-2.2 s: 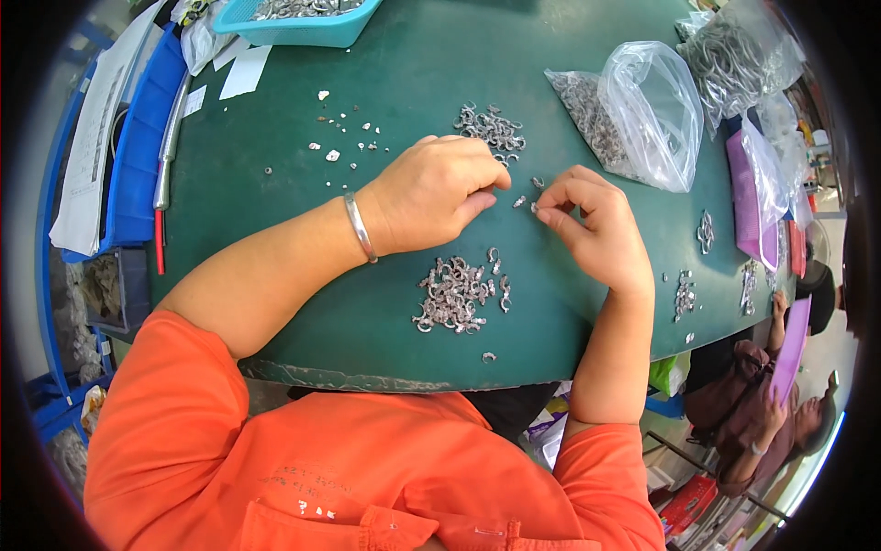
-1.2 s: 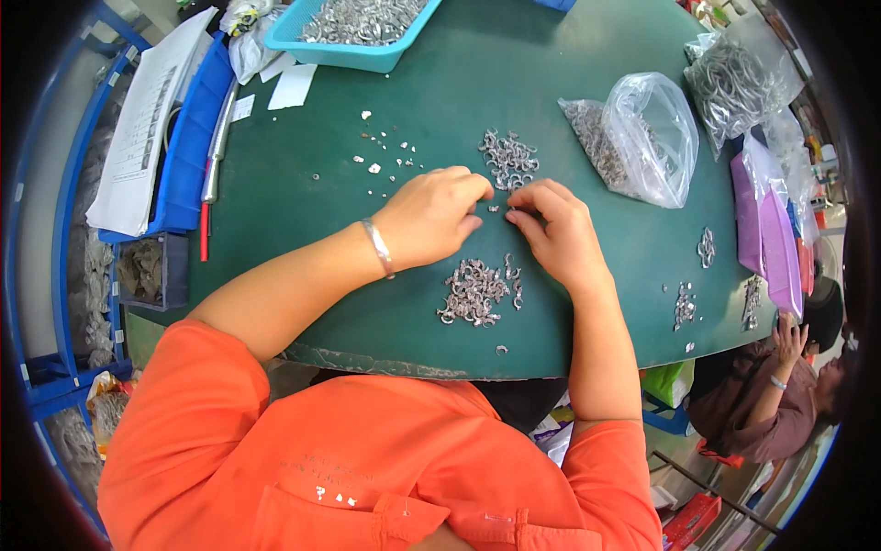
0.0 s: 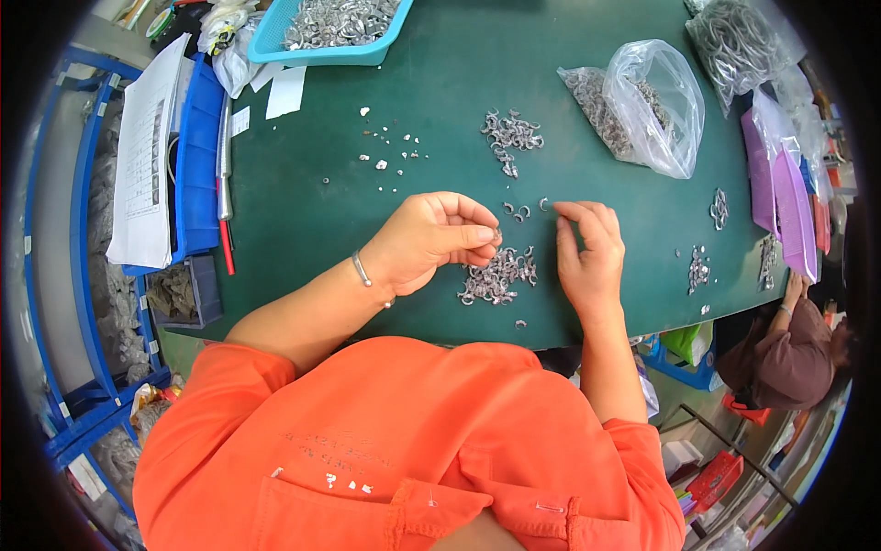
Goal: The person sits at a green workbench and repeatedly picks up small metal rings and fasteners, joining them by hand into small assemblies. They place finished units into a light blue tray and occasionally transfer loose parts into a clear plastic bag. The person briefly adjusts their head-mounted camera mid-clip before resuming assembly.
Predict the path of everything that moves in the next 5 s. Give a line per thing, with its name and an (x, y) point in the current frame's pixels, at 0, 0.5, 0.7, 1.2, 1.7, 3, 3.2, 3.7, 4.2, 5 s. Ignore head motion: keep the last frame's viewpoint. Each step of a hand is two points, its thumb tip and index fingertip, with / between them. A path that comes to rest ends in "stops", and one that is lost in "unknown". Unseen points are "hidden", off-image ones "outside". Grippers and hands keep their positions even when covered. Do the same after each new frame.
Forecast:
small silver C-shaped ring: hidden hidden hidden hidden hidden (533, 176) (563, 190) hidden hidden hidden
left hand: (487, 228)/(491, 223) (333, 28)/(336, 18) (429, 85)/(433, 76) (501, 241)/(502, 231) (498, 263)/(498, 258) (507, 195)/(508, 182) (508, 188)/(508, 182) (507, 195)/(511, 210) (491, 284)/(500, 276) (511, 172)/(516, 166)
right hand: (562, 222)/(559, 203) (558, 221)/(558, 211) (537, 218)/(536, 209) (547, 258)/(548, 249) (541, 245)/(539, 238) (545, 180)/(543, 170) (564, 199)/(561, 195) (545, 208)/(542, 194) (529, 208)/(521, 200) (568, 200)/(546, 173)

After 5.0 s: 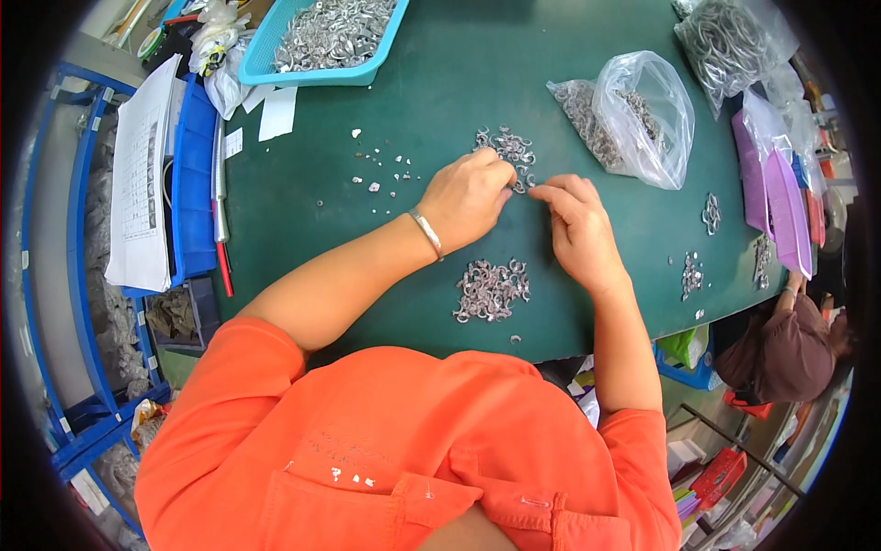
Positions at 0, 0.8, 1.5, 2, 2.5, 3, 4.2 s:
small silver C-shaped ring: hidden hidden (509, 216) (509, 216) (516, 231) (516, 243) hidden
left hand: (502, 189)/(507, 182) (456, 125)/(468, 110) (472, 183)/(494, 181) (489, 215)/(488, 206) (509, 235)/(513, 208) (512, 249)/(516, 220) (499, 219)/(505, 211)
right hand: (559, 214)/(536, 189) (544, 201)/(518, 179) (575, 230)/(571, 214) (538, 235)/(541, 228) (534, 242)/(538, 232) (525, 246)/(526, 237) (530, 221)/(531, 215)

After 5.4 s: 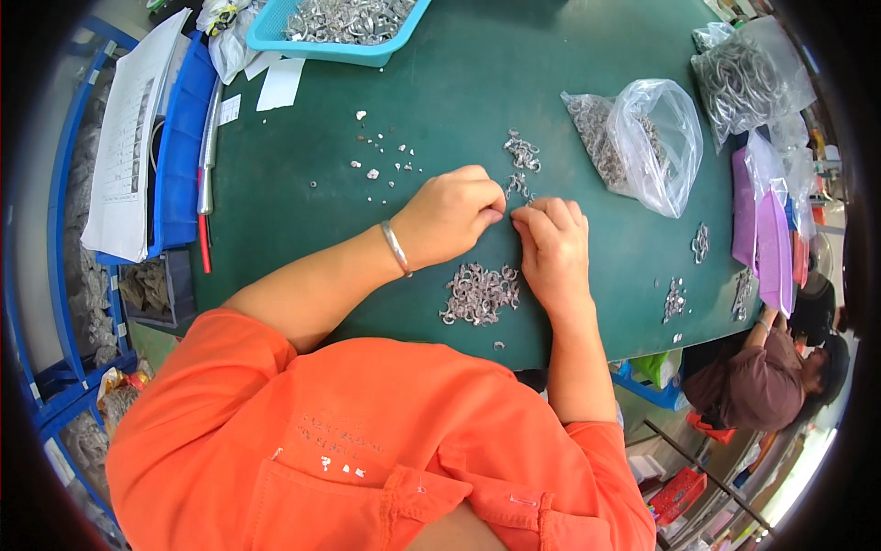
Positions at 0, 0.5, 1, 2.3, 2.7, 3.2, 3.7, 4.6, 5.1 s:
small silver C-shaped ring: hidden hidden hidden hidden hidden (486, 206) (496, 208) (514, 214) hidden
left hand: (494, 213)/(497, 206) (507, 228)/(510, 228) (487, 264)/(505, 251) (488, 254)/(489, 248) (497, 194)/(505, 177) (477, 189)/(483, 186) (481, 201)/(492, 196) (506, 208)/(510, 205) (494, 234)/(498, 223)
right hand: (521, 223)/(517, 213) (530, 249)/(525, 246) (529, 227)/(525, 219) (528, 199)/(530, 188) (528, 199)/(520, 184) (528, 204)/(529, 201) (529, 199)/(533, 193) (535, 211)/(532, 200) (523, 218)/(518, 208)

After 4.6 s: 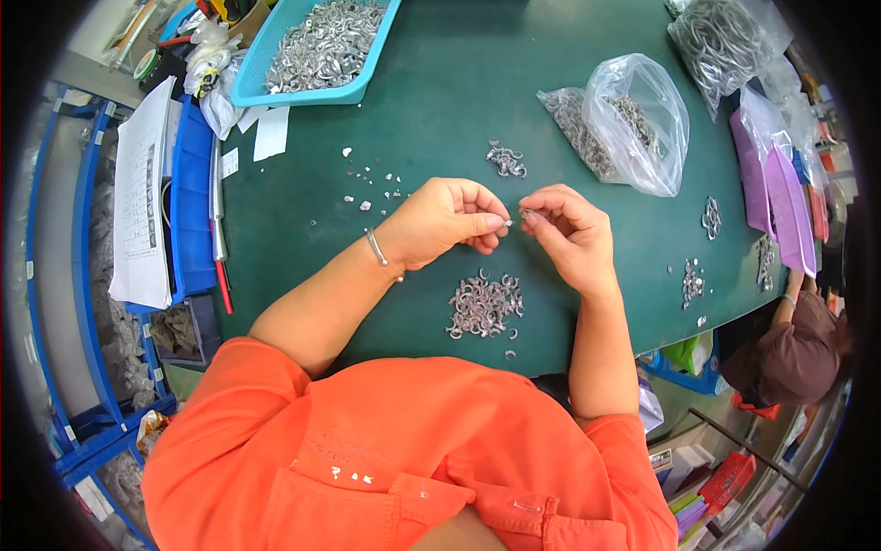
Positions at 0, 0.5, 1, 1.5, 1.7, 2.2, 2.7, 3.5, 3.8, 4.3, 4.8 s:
left hand: (499, 219)/(504, 215) (493, 246)/(494, 235) (496, 243)/(501, 239) (508, 250)/(521, 232) (511, 249)/(521, 232) (499, 259)/(501, 255) (484, 205)/(497, 189) (486, 206)/(493, 197) (497, 216)/(503, 200) (510, 225)/(508, 216) (502, 218)/(507, 208)
right hand: (530, 217)/(524, 207) (520, 226)/(512, 216) (549, 261)/(544, 253) (553, 254)/(555, 248) (545, 245)/(542, 236) (534, 204)/(516, 187) (544, 212)/(528, 202) (544, 202)/(540, 193) (544, 205)/(537, 199) (536, 209)/(534, 202) (540, 203)/(535, 197)

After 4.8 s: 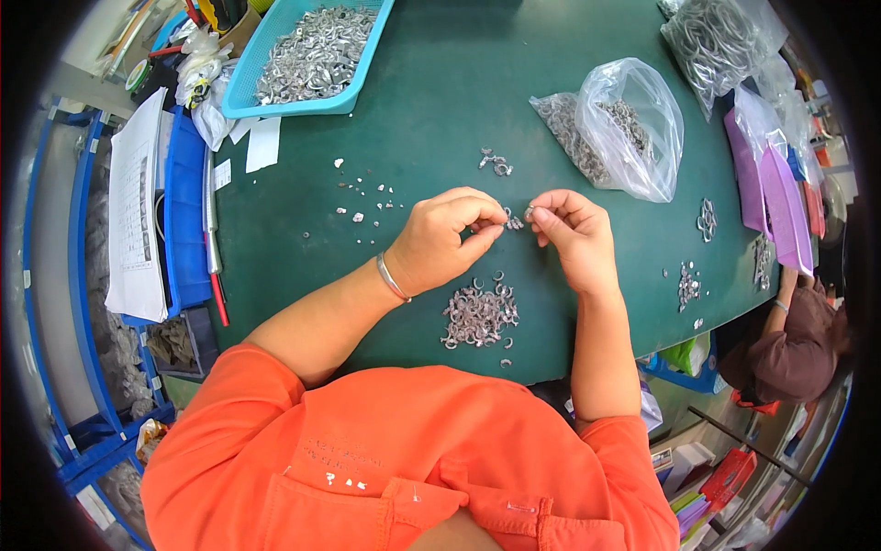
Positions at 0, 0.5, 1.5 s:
small silver C-shaped ring: (530, 214) (509, 225) hidden
left hand: (495, 227)/(501, 217) (497, 232)/(501, 218) (483, 288)/(490, 283)
right hand: (534, 210)/(529, 205) (516, 225)/(512, 220) (526, 268)/(521, 267)

